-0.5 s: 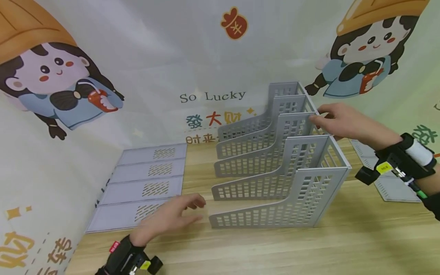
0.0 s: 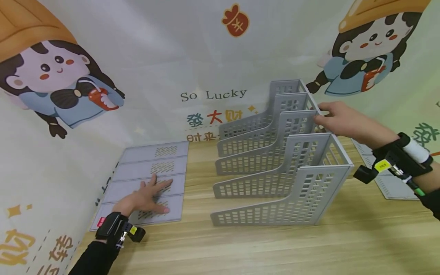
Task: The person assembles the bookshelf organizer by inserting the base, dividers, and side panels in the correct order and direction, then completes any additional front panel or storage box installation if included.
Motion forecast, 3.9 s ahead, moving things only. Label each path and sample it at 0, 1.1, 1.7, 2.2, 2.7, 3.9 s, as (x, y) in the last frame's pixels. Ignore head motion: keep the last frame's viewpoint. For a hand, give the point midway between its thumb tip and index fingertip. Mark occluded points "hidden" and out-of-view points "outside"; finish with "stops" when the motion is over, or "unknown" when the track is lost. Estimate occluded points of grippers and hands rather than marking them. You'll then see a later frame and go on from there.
wide gray slotted base panel: (147, 181) hidden hidden (180, 181) hidden (181, 180)
right hand: (298, 117) (304, 116) (303, 113) (299, 115) (297, 112) (310, 128)

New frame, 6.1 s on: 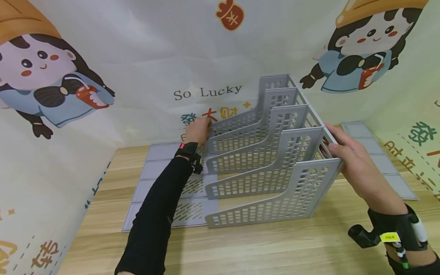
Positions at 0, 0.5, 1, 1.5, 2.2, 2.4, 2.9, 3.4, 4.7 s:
left hand: (208, 128) (207, 127) (207, 127) (206, 127) (205, 128) (205, 127) (210, 145) (208, 145) (209, 175)

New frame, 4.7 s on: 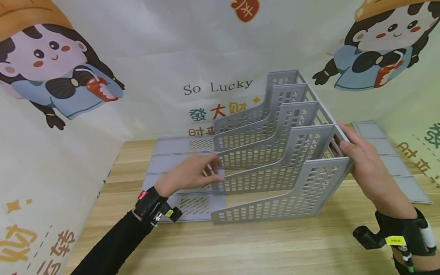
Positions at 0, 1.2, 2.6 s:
left hand: (216, 171) (213, 181) (215, 207)

